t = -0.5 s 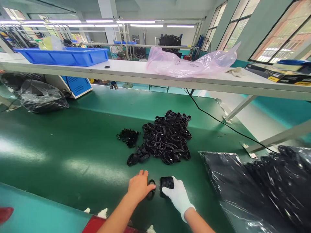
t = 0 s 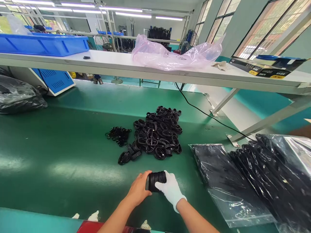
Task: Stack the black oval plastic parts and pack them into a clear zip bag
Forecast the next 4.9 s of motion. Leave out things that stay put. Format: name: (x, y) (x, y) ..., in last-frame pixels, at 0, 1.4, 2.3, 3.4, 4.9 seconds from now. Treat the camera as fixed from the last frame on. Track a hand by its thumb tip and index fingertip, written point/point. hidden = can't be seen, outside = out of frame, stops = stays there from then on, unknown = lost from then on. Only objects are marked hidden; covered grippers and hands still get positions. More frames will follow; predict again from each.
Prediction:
stack of black oval plastic parts: (157, 180) (164, 174) hidden (165, 181) (212, 197)
small bunch of black oval plastic parts: (124, 158) (123, 158) (154, 177) hidden hidden
left hand: (149, 194)/(152, 172) (122, 162)/(120, 156) (151, 187)/(154, 167) (160, 195)/(158, 176) (204, 197)/(197, 179)

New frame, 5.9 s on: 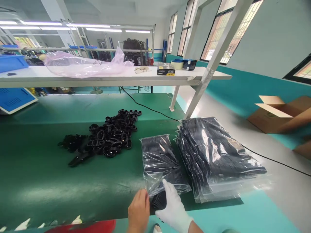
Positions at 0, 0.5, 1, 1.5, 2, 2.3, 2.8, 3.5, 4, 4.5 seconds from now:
stack of black oval plastic parts: (159, 200) (159, 193) (156, 187) (156, 193) (153, 182) (154, 183) hidden hidden hidden hidden
clear zip bag of black parts: (162, 164) (163, 163) (161, 163) (159, 163) (158, 161) (156, 162) (157, 157) stops
left hand: (145, 195)/(148, 197) (147, 196)/(149, 201) (145, 198)/(148, 202) (144, 196)/(145, 201) (144, 196)/(148, 198) (145, 192)/(145, 194) (154, 170)/(165, 167) (155, 180)/(159, 169) (154, 183)/(159, 171) (155, 185)/(159, 178)
right hand: (162, 212)/(165, 181) (157, 195)/(167, 177) (156, 190)/(166, 175) (159, 201)/(163, 177) (154, 190)/(162, 170) (162, 192)/(164, 174) (165, 187)/(163, 179) (169, 190)/(165, 183) (168, 190)/(161, 175) (169, 189)/(162, 173)

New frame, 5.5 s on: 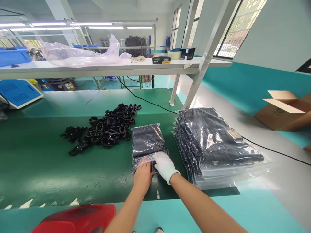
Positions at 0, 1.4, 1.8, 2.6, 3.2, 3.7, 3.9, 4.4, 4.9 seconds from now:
left hand: (149, 172)/(151, 159) (133, 178)/(136, 183) (131, 179)/(134, 183) (130, 176)/(132, 184) (129, 164)/(129, 164) (138, 158)/(133, 160) stops
right hand: (156, 164)/(153, 156) (136, 171)/(137, 159) (135, 170)/(136, 159) (146, 167)/(144, 156) (139, 180)/(136, 167) (138, 178)/(136, 166) (139, 177)/(136, 166) (139, 178)/(136, 166) (137, 179)/(133, 166)

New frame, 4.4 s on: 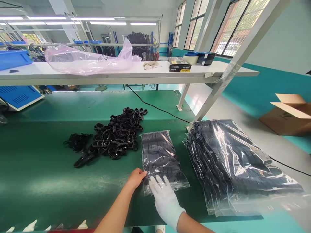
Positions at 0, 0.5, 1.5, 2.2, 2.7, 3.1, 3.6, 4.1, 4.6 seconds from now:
left hand: (146, 170)/(144, 174) (148, 172)/(146, 173) (149, 187)/(146, 195) (149, 186)/(144, 195) (147, 187)/(142, 195) (146, 187)/(141, 195) (135, 179)/(137, 180) (143, 185)/(143, 192) (142, 184)/(141, 190)
right hand: (154, 197)/(149, 182) (152, 199)/(146, 183) (153, 196)/(150, 179) (152, 199)/(147, 187) (156, 193)/(152, 182) (150, 196)/(146, 184) (159, 197)/(152, 192) (180, 177)/(185, 171) (179, 177)/(181, 180)

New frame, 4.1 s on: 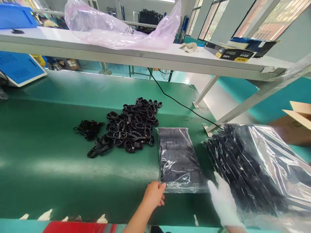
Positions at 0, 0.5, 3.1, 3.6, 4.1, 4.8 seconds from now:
clear zip bag of black parts: (179, 159) (178, 158) (181, 163) (183, 166) (182, 160) (181, 162)
left hand: (162, 182)/(163, 190) (162, 182)/(161, 188) (223, 185)/(221, 187) (205, 161)/(203, 152) (226, 191)/(220, 189) (217, 186)/(217, 187)
right hand: (207, 180)/(210, 173) (206, 179)/(204, 182) unknown

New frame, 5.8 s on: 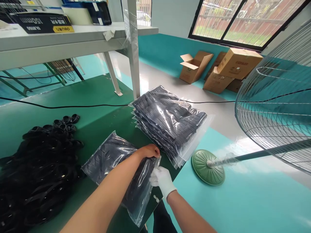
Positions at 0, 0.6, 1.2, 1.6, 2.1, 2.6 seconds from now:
right hand: (151, 167)/(155, 171) (149, 169)/(153, 172) (148, 173)/(152, 177) (148, 172)/(154, 176) (146, 180)/(152, 183) (143, 191)/(148, 194)

